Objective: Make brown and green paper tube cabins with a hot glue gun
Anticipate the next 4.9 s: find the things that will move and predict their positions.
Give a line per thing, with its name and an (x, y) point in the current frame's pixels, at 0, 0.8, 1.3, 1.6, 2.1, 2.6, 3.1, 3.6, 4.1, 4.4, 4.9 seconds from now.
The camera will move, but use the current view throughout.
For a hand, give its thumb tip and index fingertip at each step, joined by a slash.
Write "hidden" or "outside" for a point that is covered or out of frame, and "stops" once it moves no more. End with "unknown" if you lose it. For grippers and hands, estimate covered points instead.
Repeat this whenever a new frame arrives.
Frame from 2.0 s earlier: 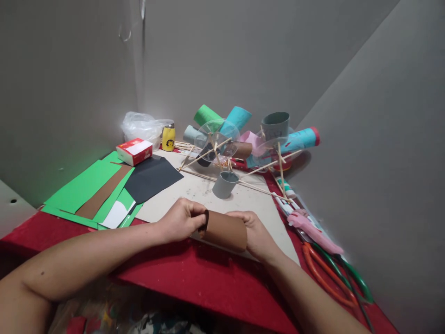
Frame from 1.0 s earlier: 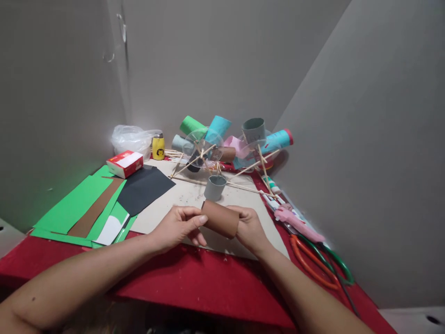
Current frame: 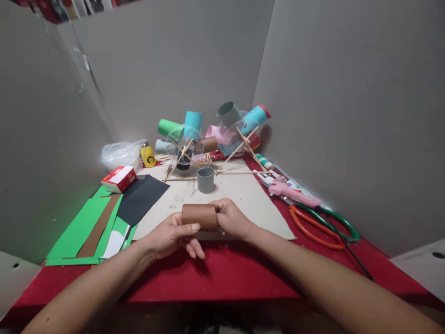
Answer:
rolled brown paper tube: (200, 217) (194, 219) (201, 220) (201, 217) (218, 207) (208, 220) (205, 220) (202, 223) (206, 240) (202, 241) (202, 238)
left hand: (202, 229)/(211, 224) (194, 235)/(204, 224) (198, 233)/(204, 228) (199, 229)/(206, 226) (179, 204)/(184, 198) (187, 215)/(193, 218) (188, 218)/(182, 230) (186, 214)/(182, 231) (181, 232)/(194, 222) (176, 233)/(191, 221) (179, 240)/(193, 227)
right hand: (213, 220)/(208, 225) (202, 219)/(195, 226) (199, 220)/(195, 223) (199, 218)/(197, 223) (211, 207)/(207, 203) (205, 217)/(204, 212) (206, 220)/(202, 212) (199, 222)/(198, 219) (211, 220)/(197, 218) (211, 223)/(195, 216) (202, 207)/(212, 229)

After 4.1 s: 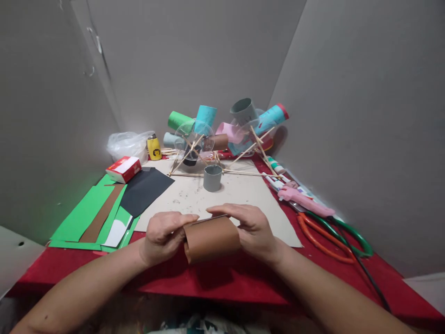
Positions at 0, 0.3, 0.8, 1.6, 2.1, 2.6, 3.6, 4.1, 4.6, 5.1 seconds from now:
rolled brown paper tube: (212, 239) (208, 240) (208, 236) (208, 218) (206, 211) (205, 207) (196, 202) (199, 204) stops
left hand: (186, 228)/(201, 220) (182, 228)/(199, 218) (184, 236)/(200, 224) (187, 212)/(197, 199) (198, 212)/(199, 217) (195, 212)/(197, 221) (188, 199)/(187, 212) (186, 198)/(188, 209) (182, 200)/(188, 207) (186, 202)/(190, 204)
right hand: (218, 219)/(205, 215) (220, 222)/(203, 213) (211, 205)/(218, 228) (214, 206)/(226, 217) (214, 206)/(227, 227) (212, 209)/(223, 228) unknown

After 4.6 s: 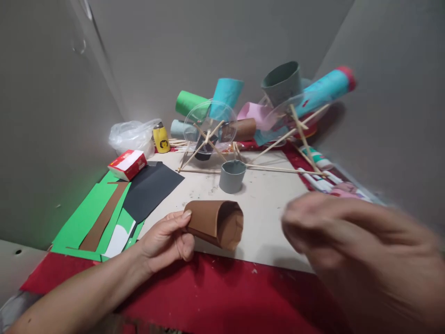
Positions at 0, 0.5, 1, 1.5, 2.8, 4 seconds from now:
rolled brown paper tube: (214, 223) (215, 227) (216, 225) (209, 216) stops
left hand: (192, 214)/(200, 223) (196, 217)/(202, 218) (196, 217)/(201, 217) (199, 213)/(205, 224) (200, 220)/(207, 233) (201, 230)/(207, 220)

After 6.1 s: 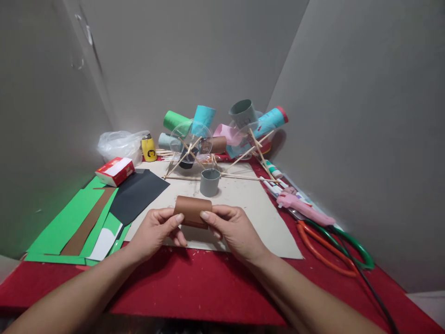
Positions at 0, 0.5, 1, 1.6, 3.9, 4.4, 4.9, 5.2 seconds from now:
rolled brown paper tube: (193, 211) (193, 212) (192, 213) (185, 207) (183, 217) (184, 215) (183, 212) (199, 215)
pink hot glue gun: (305, 209) (305, 209) (305, 209) (305, 209) (210, 206) (215, 206) (218, 206) (233, 195)
left hand: (186, 217)/(192, 222) (188, 217)/(193, 217) (188, 219)/(193, 217) (178, 226)/(179, 239) (183, 219)/(187, 218) (185, 219)/(187, 220) (184, 221)/(191, 217) (174, 211)/(175, 218)
right hand: (200, 213)/(206, 228) (201, 213)/(204, 226) (200, 215)/(200, 226) (196, 219)/(188, 211) (193, 214)/(195, 205) (196, 215)/(203, 215) (196, 211)/(202, 210) (213, 207)/(218, 209)

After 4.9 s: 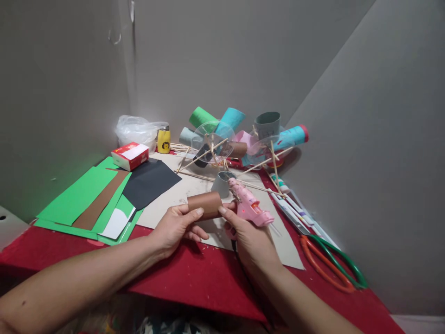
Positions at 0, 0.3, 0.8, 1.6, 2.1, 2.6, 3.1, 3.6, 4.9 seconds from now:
rolled brown paper tube: (205, 205) (221, 211) (207, 258) (203, 214) (208, 216) (217, 222) (222, 228) (225, 229) (225, 218)
pink hot glue gun: (249, 204) (267, 195) (244, 225) (286, 233) (256, 244) (263, 247) (271, 251) (280, 267) hidden
left hand: (208, 212)/(210, 211) (200, 201)/(198, 209) (218, 242)/(221, 234) (198, 199)/(194, 204) (197, 203)/(196, 208) (208, 218)/(200, 220) (211, 229)/(212, 215) (216, 243)/(218, 241) (201, 235)/(219, 227)
right hand: (221, 205)/(223, 206) (239, 205)/(241, 208) (224, 243)/(209, 211) (246, 225)/(243, 219) (217, 232)/(221, 225) unknown

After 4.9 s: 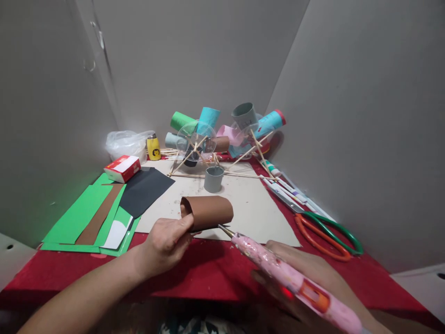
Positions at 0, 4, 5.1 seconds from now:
left hand: (189, 231)/(202, 220) (194, 236)/(204, 232) (196, 222)/(201, 214)

